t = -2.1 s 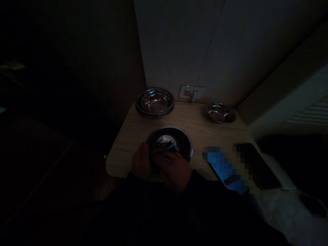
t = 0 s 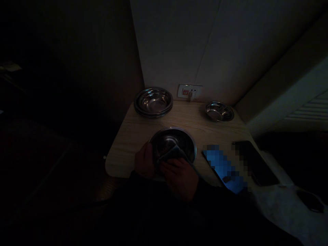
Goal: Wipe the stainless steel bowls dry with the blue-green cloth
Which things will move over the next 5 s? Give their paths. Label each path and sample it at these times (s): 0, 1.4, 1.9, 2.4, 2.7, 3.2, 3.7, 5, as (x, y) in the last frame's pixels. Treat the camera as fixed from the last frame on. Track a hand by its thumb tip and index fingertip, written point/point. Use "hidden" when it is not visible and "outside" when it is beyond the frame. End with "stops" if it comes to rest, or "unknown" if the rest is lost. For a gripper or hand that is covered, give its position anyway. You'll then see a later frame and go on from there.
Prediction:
blue-green cloth: (172, 154) (180, 156) (179, 157) (177, 157) (169, 155) (173, 153) (183, 155) (176, 151)
right hand: (167, 174)/(161, 167) (177, 184)/(167, 175) (175, 178)/(168, 175) (171, 176)/(164, 173) (158, 170)/(154, 167) (162, 170)/(159, 167) (176, 171)/(170, 169) (164, 170)/(160, 169)

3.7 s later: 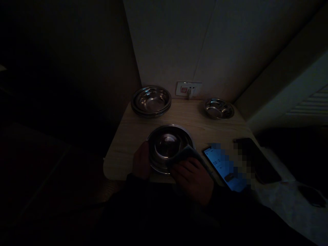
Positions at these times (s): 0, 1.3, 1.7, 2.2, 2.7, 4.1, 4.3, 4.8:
large stainless steel bowl: (170, 148) (168, 149) (168, 149) (168, 149) (169, 149) (167, 141) (167, 141) (164, 142)
blue-green cloth: (183, 156) (176, 152) (175, 151) (177, 153) (180, 155) (166, 139) (164, 137) (164, 146)
left hand: (147, 141)/(155, 144) (142, 144)/(150, 149) (142, 144)/(151, 148) (141, 143)/(151, 147) (143, 143)/(152, 144) (143, 143)/(151, 144) stops
right hand: (177, 173)/(170, 171) (164, 172)/(160, 171) (164, 173)/(160, 172) (167, 174)/(163, 173) (168, 176)/(164, 172) (157, 155)/(151, 144) (159, 150)/(153, 142) (154, 164)/(147, 153)

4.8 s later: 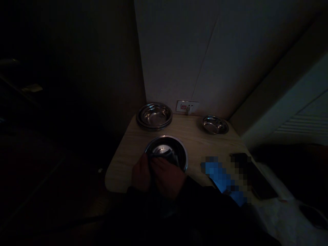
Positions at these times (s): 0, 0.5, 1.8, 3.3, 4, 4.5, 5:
large stainless steel bowl: (166, 154) (169, 158) (172, 161) (166, 157) (165, 155) (164, 157) (167, 157)
blue-green cloth: (165, 158) (175, 166) (182, 168) (175, 166) (171, 168) (172, 170) (172, 166)
left hand: (145, 154)/(152, 156) (145, 154)/(153, 156) (153, 161)/(157, 150) (144, 154)/(154, 151) (141, 153)/(150, 154) (142, 154)/(153, 155) (144, 156)/(153, 153)
right hand: (156, 176)/(149, 165) (164, 183)/(159, 177) (176, 185)/(168, 179) (164, 183)/(159, 179) (160, 183)/(157, 180) (162, 186)/(157, 180) (163, 182)/(157, 175)

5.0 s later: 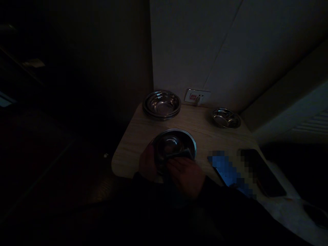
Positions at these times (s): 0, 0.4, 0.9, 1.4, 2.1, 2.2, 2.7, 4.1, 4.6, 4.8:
blue-green cloth: (178, 156) (178, 155) (183, 156) (185, 158) (173, 163) (170, 160) (173, 159) (175, 158) (169, 147) (177, 155)
right hand: (168, 171)/(163, 164) (169, 171)/(166, 167) (171, 171)/(166, 166) (175, 175)/(169, 169) (162, 176)/(158, 168) (161, 175)/(156, 168) (161, 173)/(157, 166) (166, 172)/(160, 164) (162, 157)/(156, 149) (170, 174)/(165, 170)

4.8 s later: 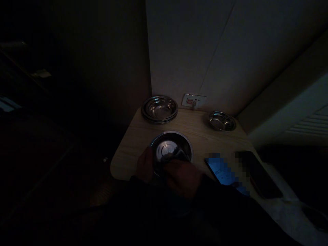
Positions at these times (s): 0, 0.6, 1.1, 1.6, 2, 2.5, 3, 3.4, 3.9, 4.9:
blue-green cloth: (175, 157) (184, 160) (185, 161) (182, 163) (190, 162) (172, 163) (171, 164) (170, 158) (169, 158) (179, 160)
left hand: (150, 146)/(157, 149) (151, 146)/(159, 148) (152, 146)/(160, 147) (155, 151)/(158, 143) (151, 151)/(156, 144) (153, 158)/(151, 149) (150, 157)/(151, 149) (149, 157)/(152, 151) (150, 157)/(152, 151) (147, 157)/(147, 152)
right hand: (167, 176)/(163, 172) (174, 178)/(168, 173) (179, 180)/(171, 174) (176, 179)/(168, 172) (182, 182)/(176, 173) (162, 180)/(158, 174) (162, 180)/(157, 173) (161, 172)/(155, 164) (165, 174)/(160, 171) (167, 180)/(161, 176)

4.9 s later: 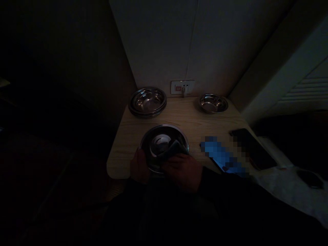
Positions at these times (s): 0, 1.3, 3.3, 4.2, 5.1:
blue-green cloth: (173, 150) (166, 156) (162, 154) (159, 149) (166, 156)
left hand: (142, 153)/(142, 148) (142, 150)/(148, 147) (138, 147)/(144, 140) (146, 150)/(147, 144) (142, 146)/(147, 140)
right hand: (163, 172)/(158, 169) (159, 175)/(154, 173) (155, 172)/(148, 168) (156, 161)/(147, 157) (159, 173)/(152, 173)

